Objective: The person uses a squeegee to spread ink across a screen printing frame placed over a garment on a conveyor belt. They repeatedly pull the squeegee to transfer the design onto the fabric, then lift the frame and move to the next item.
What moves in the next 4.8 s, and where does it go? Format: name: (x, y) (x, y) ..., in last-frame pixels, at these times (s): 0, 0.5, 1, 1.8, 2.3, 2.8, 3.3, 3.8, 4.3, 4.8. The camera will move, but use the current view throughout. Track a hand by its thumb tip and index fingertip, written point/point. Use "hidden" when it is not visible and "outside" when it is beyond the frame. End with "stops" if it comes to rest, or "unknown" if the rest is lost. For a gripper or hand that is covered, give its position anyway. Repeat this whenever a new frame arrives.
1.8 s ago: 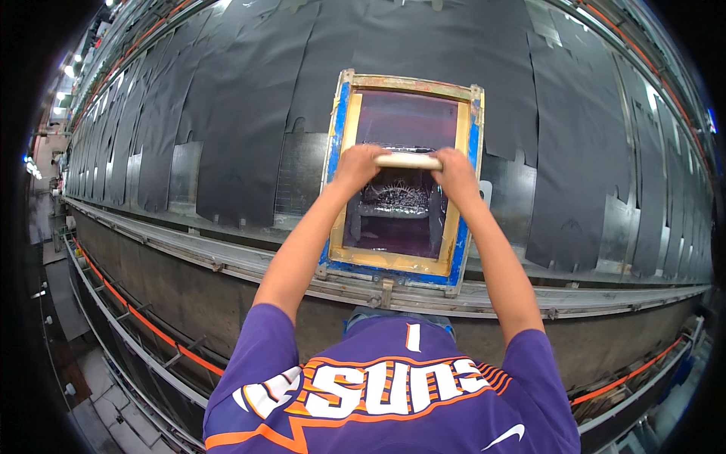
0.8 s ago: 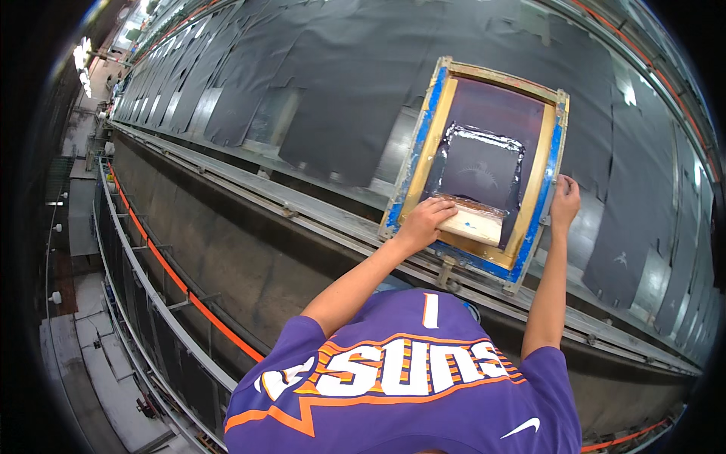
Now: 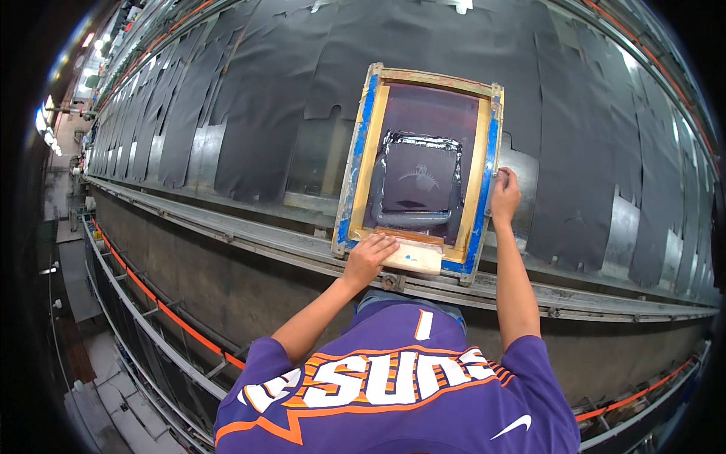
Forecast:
wooden squeegee: (407, 253) (426, 153) (429, 145) (412, 220) (277, 201) (264, 218) (277, 140) (279, 132) (267, 191) (274, 201)
screen printing frame with blue tape: (421, 171) (423, 167) (423, 167) (420, 165) (286, 149) (279, 154) (265, 150) (265, 150) (265, 150) (282, 150)
left hand: (381, 253)/(398, 240) (398, 154)/(411, 147) (399, 149)/(411, 141) (385, 230)/(398, 213) (263, 214)/(267, 196) (248, 220)/(255, 209) (259, 146)/(268, 139) (263, 140)/(269, 131) (252, 196)/(256, 185) (260, 212)/(262, 196)
right hand: (501, 172)/(502, 169) (451, 168)/(449, 152) (458, 161)/(453, 146) (505, 162)/(506, 160) (354, 140)/(358, 139) (339, 145)/(344, 144) (295, 150)/(290, 136) (297, 139)/(292, 128) (312, 162)/(322, 148) (341, 134)/(346, 133)

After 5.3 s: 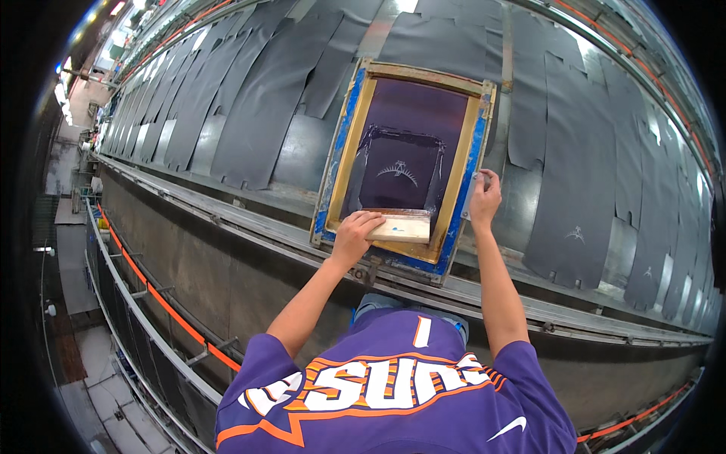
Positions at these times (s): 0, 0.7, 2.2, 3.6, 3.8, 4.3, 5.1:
wooden squeegee: (397, 227) (408, 160) (391, 214) (268, 123) (257, 161) (269, 144) (236, 173)
screen printing frame with blue tape: (405, 169) (406, 166) (410, 162) (264, 136) (264, 136) (264, 136) (253, 136)
left hand: (371, 232)/(382, 216) (378, 158)/(391, 154) (367, 222)/(377, 206) (255, 129)/(263, 119) (244, 165)/(251, 157) (252, 145)/(262, 138) (226, 183)/(230, 168)
right hand: (483, 173)/(483, 171) (434, 165)/(437, 147) (492, 163)/(493, 160) (277, 131)/(280, 118) (271, 172)/(267, 159) (282, 150)/(280, 140) (290, 115)/(296, 114)

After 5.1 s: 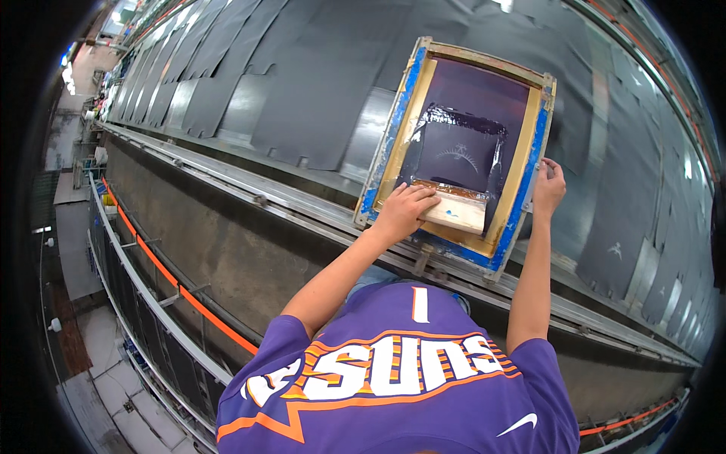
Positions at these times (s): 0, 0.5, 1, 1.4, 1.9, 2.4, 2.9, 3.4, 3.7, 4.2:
wooden squeegee: (450, 210) (309, 161) (304, 172) (318, 94) (332, 91) (307, 156) (306, 164) (226, 146) (209, 144) (209, 143)
screen printing frame with blue tape: (462, 154) (327, 108) (330, 109) (325, 108) (325, 108) (325, 108) (353, 120) (264, 103) (232, 96) (238, 94)
left hand: (423, 217)/(437, 198) (282, 172)/(294, 154) (277, 178)/(292, 164) (297, 100)/(311, 87) (311, 95)/(323, 88) (291, 158)/(301, 151) (288, 171)/(296, 156) (215, 152)/(222, 141) (197, 148)/(204, 138) (196, 143)/(204, 134)
right hand: (544, 161)/(544, 159) (393, 113)/(396, 111) (392, 116)/(399, 112) (341, 101)/(345, 89) (355, 98)/(354, 92) (329, 161)/(339, 142) (421, 110)/(428, 112) (304, 89)/(310, 89) (264, 92)/(272, 91) (255, 98)/(262, 92)

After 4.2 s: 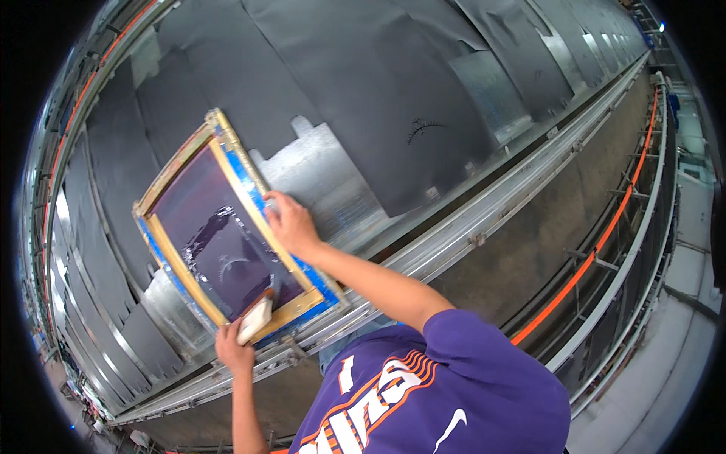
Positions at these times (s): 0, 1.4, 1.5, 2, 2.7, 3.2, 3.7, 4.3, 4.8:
wooden squeegee: (254, 319) (251, 330) (250, 325) (271, 269) (212, 257) (263, 308) (235, 259) (245, 265) (269, 291)
screen printing frame with blue tape: (230, 236) (226, 243) (222, 246) (224, 255) (215, 272) (215, 272) (215, 272) (215, 272) (234, 250)
left hand: (241, 339)/(238, 321) (244, 348)/(237, 330) (238, 346)/(235, 325) (255, 262)/(273, 259) (212, 282)/(204, 266) (250, 329)/(245, 312) (219, 276)/(220, 263) (229, 282)/(228, 270) (262, 310)/(256, 297)
right hand: (270, 209)/(269, 197) (280, 240)/(268, 209) (279, 229)/(268, 198) (286, 193)/(283, 176) (278, 188)/(280, 174) (287, 196)/(287, 178) (262, 246)/(244, 238) (272, 250)/(256, 243) (290, 181)/(290, 170)

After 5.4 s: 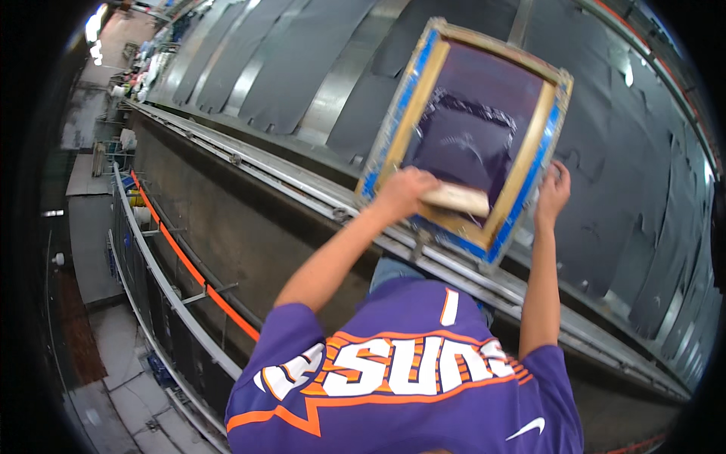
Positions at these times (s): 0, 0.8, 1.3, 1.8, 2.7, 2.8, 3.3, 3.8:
wooden squeegee: (451, 197) (403, 180) (423, 150) (439, 123) (397, 163) (365, 148) (287, 126) (301, 101)
screen printing frame with blue tape: (468, 143) (426, 128) (432, 123) (432, 123) (422, 105) (383, 93) (324, 81) (305, 87)
left hand: (420, 198)/(438, 184) (372, 173)/(396, 163) (392, 144)/(412, 137) (411, 115)/(426, 109) (368, 174)/(382, 151) (340, 158)/(350, 136) (270, 132)/(279, 120) (283, 103)/(291, 95)
right hand: (550, 168)/(550, 164) (507, 155)/(514, 151) (451, 171)/(448, 151) (466, 143)/(464, 127) (511, 119)/(511, 118) (473, 99)/(476, 96) (387, 88)/(390, 85) (356, 89)/(369, 80)

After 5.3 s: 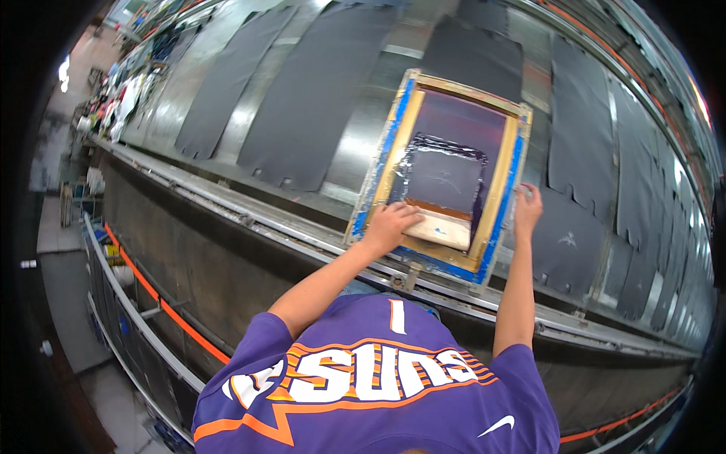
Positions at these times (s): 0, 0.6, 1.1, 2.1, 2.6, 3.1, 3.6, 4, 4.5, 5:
wooden squeegee: (437, 227) (299, 183) (297, 178) (313, 141) (299, 176) (235, 161) (207, 168) (222, 109) (216, 126) (234, 99)
screen printing frame with blue tape: (446, 176) (319, 132) (311, 135) (311, 135) (320, 141) (253, 121) (232, 124) (220, 118) stops
left hand: (404, 230)/(421, 215) (278, 190)/(286, 174) (275, 178)/(286, 170) (290, 137)/(300, 134) (277, 177)/(287, 165) (219, 173)/(225, 158) (195, 175)/(198, 162) (212, 115)/(218, 107) (207, 132)/(212, 122) (222, 107)/(230, 97)
right hand: (519, 185)/(523, 183) (387, 137)/(392, 138) (366, 147)/(379, 138) (334, 150)/(333, 138) (381, 142)/(388, 141) (296, 112)/(302, 113) (265, 117)/(270, 117) (230, 112)/(234, 102) (226, 132)/(225, 121) (243, 106)/(243, 97)

